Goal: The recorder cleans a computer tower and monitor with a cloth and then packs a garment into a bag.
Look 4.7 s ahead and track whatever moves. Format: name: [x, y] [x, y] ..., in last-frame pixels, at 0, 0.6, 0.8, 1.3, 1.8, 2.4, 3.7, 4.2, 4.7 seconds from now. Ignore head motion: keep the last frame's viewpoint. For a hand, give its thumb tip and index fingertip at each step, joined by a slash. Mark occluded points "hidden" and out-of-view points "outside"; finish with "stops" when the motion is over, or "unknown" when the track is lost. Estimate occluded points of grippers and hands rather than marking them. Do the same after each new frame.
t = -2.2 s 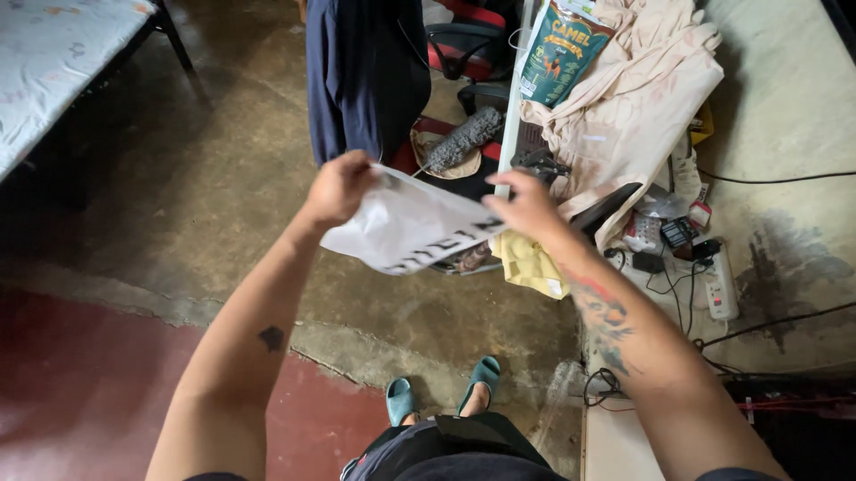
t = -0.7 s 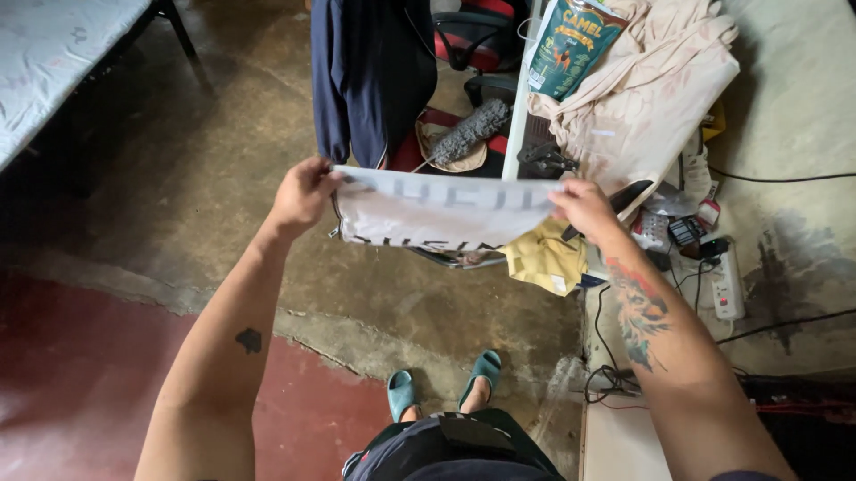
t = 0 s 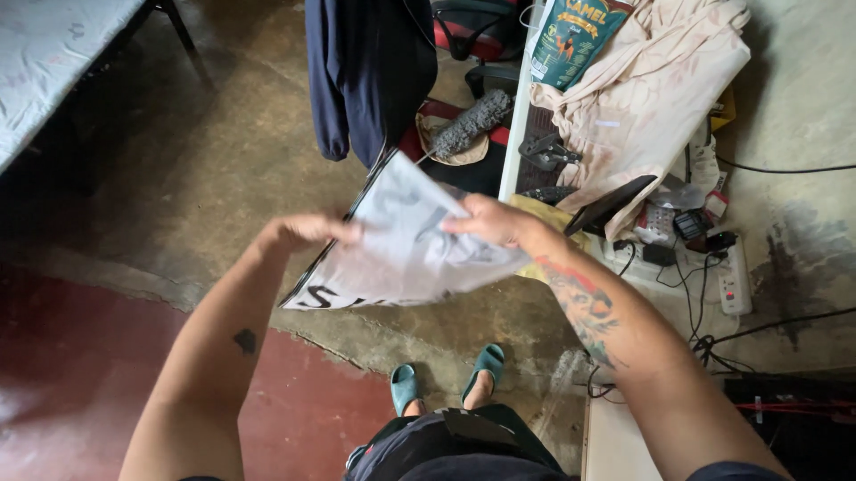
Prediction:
white SHEIN plastic bag: [401, 247] [456, 237] [453, 260] [442, 254] [440, 226] [469, 244] [460, 219] [473, 255] [487, 256]
left hand: [361, 236]/[380, 224] [307, 197]/[385, 215] [373, 214]/[388, 216] [358, 217]/[355, 207] [363, 221]/[362, 215] [443, 236]/[441, 237] [421, 229]/[419, 218] [431, 228]/[431, 223] [460, 241]/[466, 229]
right hand: [446, 230]/[444, 237] [529, 162]/[507, 174] [522, 191]/[498, 197] [510, 216]/[512, 200] [520, 212]/[520, 208] [491, 153]/[493, 144] [492, 229]/[491, 204] [512, 239]/[514, 231] [526, 232]/[525, 222]

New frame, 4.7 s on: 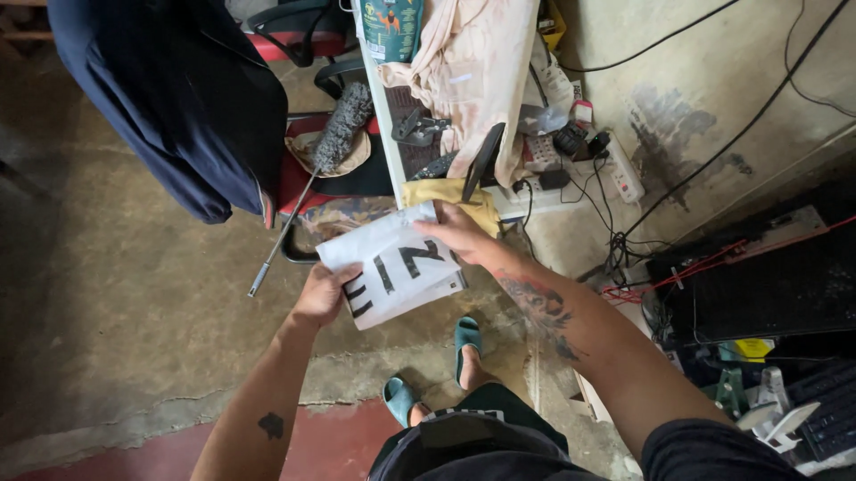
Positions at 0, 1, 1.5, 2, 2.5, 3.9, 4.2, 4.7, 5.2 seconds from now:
white SHEIN plastic bag: [392, 267] [389, 247] [415, 264] [404, 249] [409, 249] [512, 203] [553, 158] [522, 120] [547, 91]
left hand: [359, 268]/[361, 251] [371, 271]/[371, 253] [367, 267]/[371, 239] [385, 249]/[393, 238] [388, 255]/[394, 234] [502, 221]/[497, 209] [517, 200]/[509, 186] [523, 205]/[514, 190] [522, 203]/[515, 193]
right hand: [414, 228]/[409, 218] [425, 228]/[419, 217] [446, 244]/[432, 227] [432, 223]/[440, 193] [435, 244]/[426, 232] [512, 210]/[507, 198] [557, 158]/[549, 157] [527, 106]/[524, 110] [553, 65]/[544, 68]

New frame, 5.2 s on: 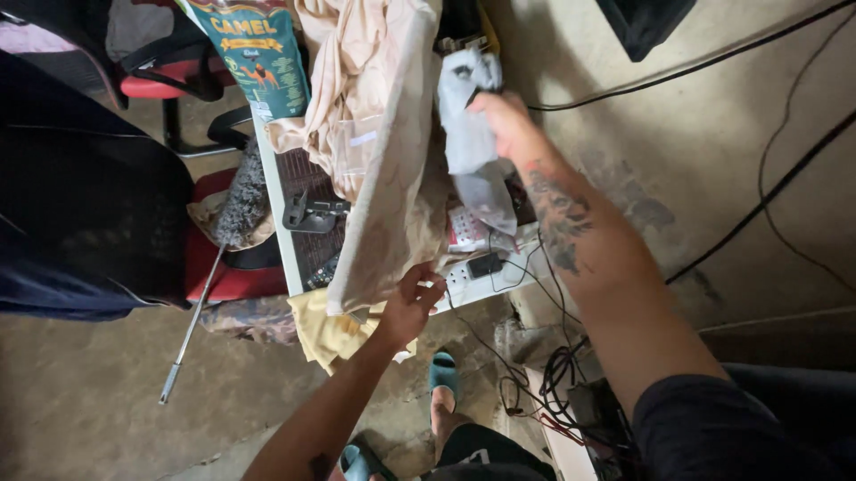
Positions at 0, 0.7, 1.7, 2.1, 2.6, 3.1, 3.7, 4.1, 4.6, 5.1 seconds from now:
white SHEIN plastic bag: [471, 134] [457, 212] [498, 115] [518, 104] [482, 208] [527, 130] [521, 135] [502, 126] [490, 160] [470, 219]
white 'repurposed bag' zip bags: [467, 123] [467, 123] [473, 164] [468, 180] [449, 151] [472, 184] [489, 220] [476, 215] [438, 274] [307, 354]
left hand: [442, 287]/[437, 267] [429, 235]/[428, 219] [496, 236]/[487, 184] [472, 229]/[466, 225] [447, 162]/[466, 185] [453, 168]/[445, 177] [480, 192]/[480, 198] [467, 202]/[470, 208] [436, 282]/[439, 270] [252, 404]/[241, 381]
right hand: [472, 105]/[464, 106] [467, 196]/[458, 194] [484, 117]/[481, 129] [536, 82]/[529, 85] [481, 192]/[475, 179] [534, 129]/[523, 127] [525, 130]/[519, 127] [511, 117]/[502, 122] [488, 261]/[468, 186] [335, 314]/[319, 299]

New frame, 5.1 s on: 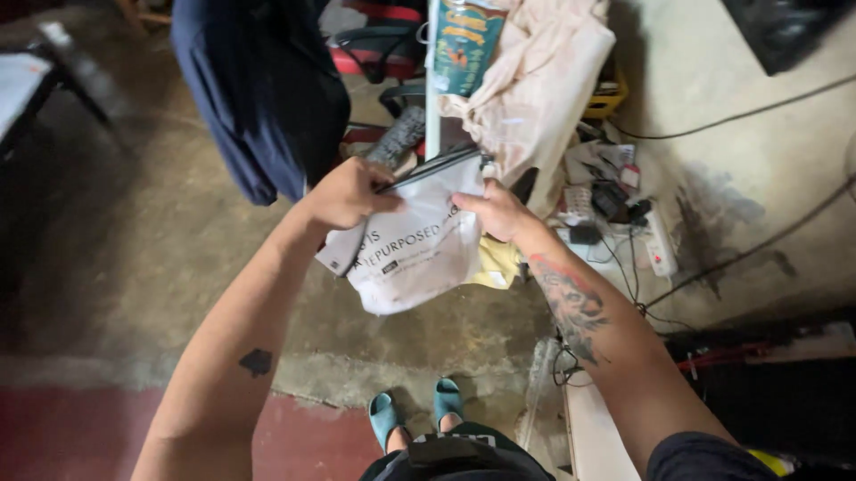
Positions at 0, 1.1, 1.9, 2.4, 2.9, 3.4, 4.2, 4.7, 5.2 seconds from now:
white 'repurposed bag' zip bags: [412, 238] [202, 293] outside outside hidden hidden hidden hidden hidden
left hand: [398, 209]/[394, 195] [172, 309]/[179, 298] outside outside unknown
right hand: [457, 201]/[447, 190] [235, 219]/[224, 214] outside outside unknown

